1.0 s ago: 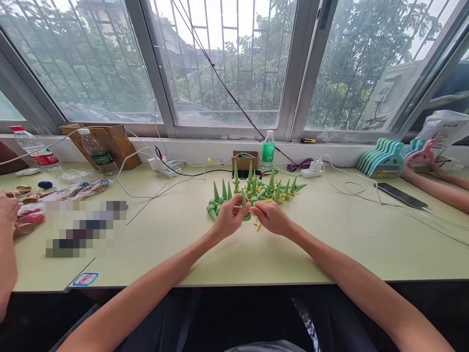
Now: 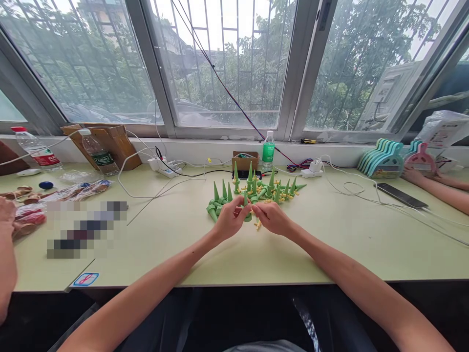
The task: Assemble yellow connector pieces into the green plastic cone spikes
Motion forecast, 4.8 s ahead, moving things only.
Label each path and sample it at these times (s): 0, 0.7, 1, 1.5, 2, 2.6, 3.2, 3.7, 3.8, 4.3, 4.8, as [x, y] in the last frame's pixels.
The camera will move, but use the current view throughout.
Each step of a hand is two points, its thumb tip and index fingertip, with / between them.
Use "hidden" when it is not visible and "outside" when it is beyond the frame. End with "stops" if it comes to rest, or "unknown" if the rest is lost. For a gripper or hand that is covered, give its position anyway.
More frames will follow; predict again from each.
left hand: [252, 207]/[250, 208] [251, 205]/[249, 206] [249, 201]/[247, 207] [240, 195]/[244, 205] [244, 197]/[248, 207] [245, 198]/[250, 209] [246, 199]/[249, 204] [247, 200]/[249, 201] stops
right hand: [254, 207]/[264, 218] [255, 206]/[263, 216] [255, 205]/[262, 216] [256, 204]/[263, 215] [257, 203]/[263, 215] [257, 204]/[263, 215] [256, 204]/[260, 213] [257, 203]/[258, 211] stops

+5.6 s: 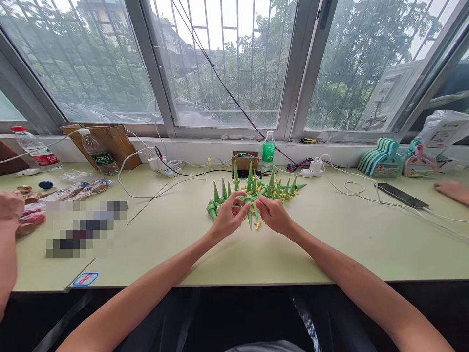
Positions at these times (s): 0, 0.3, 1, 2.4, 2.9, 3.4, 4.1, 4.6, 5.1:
green plastic cone spike: [250, 214] [250, 214] [250, 216] [248, 204] [251, 201] [254, 200] [243, 207] [242, 213] [242, 214]
left hand: [251, 205]/[248, 197] [252, 206]/[248, 197] [253, 210]/[249, 199] [244, 197]/[246, 212] [251, 205]/[249, 206] [255, 211]/[252, 205] [251, 207]/[246, 195] [246, 197]/[246, 200] [247, 200]/[246, 199]
right hand: [257, 202]/[265, 213] [258, 202]/[266, 212] [258, 200]/[267, 212] [258, 201]/[261, 212] [260, 200]/[263, 210] [260, 197]/[265, 214] [253, 207]/[251, 212] stops

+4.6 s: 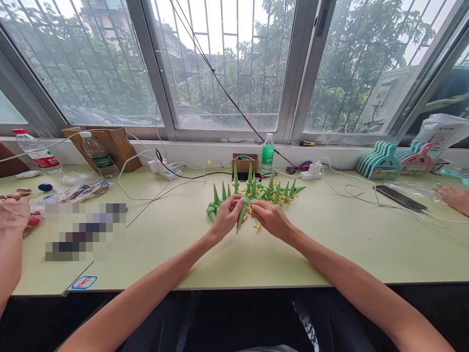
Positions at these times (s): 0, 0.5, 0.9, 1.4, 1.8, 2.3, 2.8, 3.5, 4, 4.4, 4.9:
green plastic cone spike: [242, 215] [241, 216] [242, 217] [241, 218] [241, 219] [248, 219] [253, 201] [250, 207] [251, 207] stops
left hand: [246, 200]/[246, 203] [246, 202]/[246, 201] [247, 204]/[247, 201] [248, 205]/[248, 202] [248, 205]/[248, 202] [251, 209]/[249, 204] [243, 198]/[245, 214] [247, 202]/[251, 216] [253, 212]/[249, 216] [253, 215]/[255, 213] [252, 209]/[254, 201]
right hand: [253, 211]/[250, 214] [252, 211]/[250, 212] [254, 212]/[251, 212] [253, 213]/[254, 218] [253, 211]/[258, 220] [254, 203]/[262, 219] [262, 198]/[264, 212] [258, 205]/[261, 217] [258, 204]/[264, 215] [257, 203]/[264, 219] [261, 198]/[264, 214]

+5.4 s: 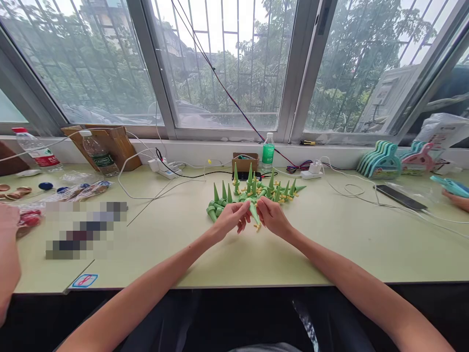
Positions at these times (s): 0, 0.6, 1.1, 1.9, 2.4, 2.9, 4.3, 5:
left hand: [250, 203]/[249, 219] [254, 214]/[247, 214] [255, 215]/[250, 208] [248, 202]/[245, 211] [248, 203]/[248, 213] [247, 203]/[245, 212] [252, 215]/[252, 216] [253, 213]/[253, 217]
right hand: [258, 201]/[263, 214] [256, 204]/[261, 214] [256, 203]/[263, 222] [258, 201]/[261, 215] [253, 207]/[256, 216] [253, 208]/[255, 214] [254, 205]/[262, 228] [254, 205]/[264, 221]

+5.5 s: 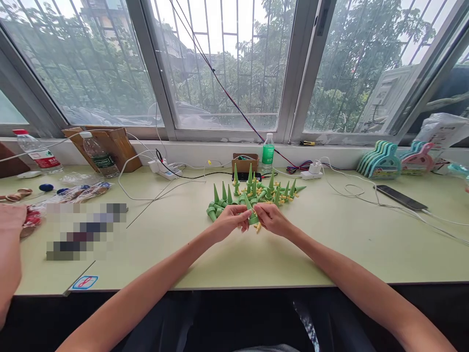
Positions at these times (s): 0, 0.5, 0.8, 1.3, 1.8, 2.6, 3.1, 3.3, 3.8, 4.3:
green plastic cone spike: [252, 214] [253, 215] [253, 213] [254, 215] [252, 216] [249, 212] [248, 210] [248, 209] [248, 207] [246, 205]
right hand: [255, 207]/[263, 219] [254, 209]/[263, 220] [254, 206]/[264, 220] [255, 206]/[263, 220] [254, 208]/[262, 221] [244, 220]/[261, 224] [243, 221]/[255, 228] [243, 221]/[255, 228] [243, 220]/[257, 227] [247, 215]/[262, 223]

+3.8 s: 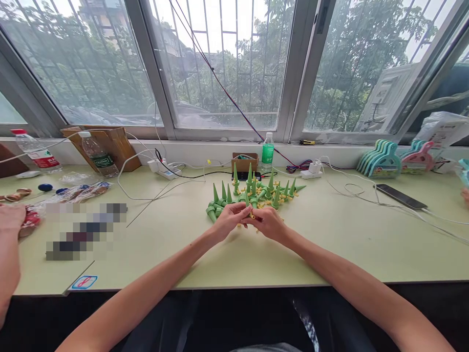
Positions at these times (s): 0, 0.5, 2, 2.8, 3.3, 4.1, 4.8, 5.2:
green plastic cone spike: [248, 206] [246, 205] [246, 210] [246, 212] stops
left hand: [252, 208]/[253, 216] [252, 205]/[249, 214] [254, 216]/[249, 212] [255, 219]/[250, 214] [252, 219]/[251, 215] [255, 212]/[250, 213] [253, 210]/[250, 209] [252, 209]/[250, 208]
right hand: [243, 220]/[257, 227] [247, 215]/[262, 222] [259, 211]/[260, 211] [259, 210]/[261, 210] [256, 207]/[257, 208] [253, 206]/[255, 207] [254, 203]/[257, 205] [255, 203]/[257, 205]

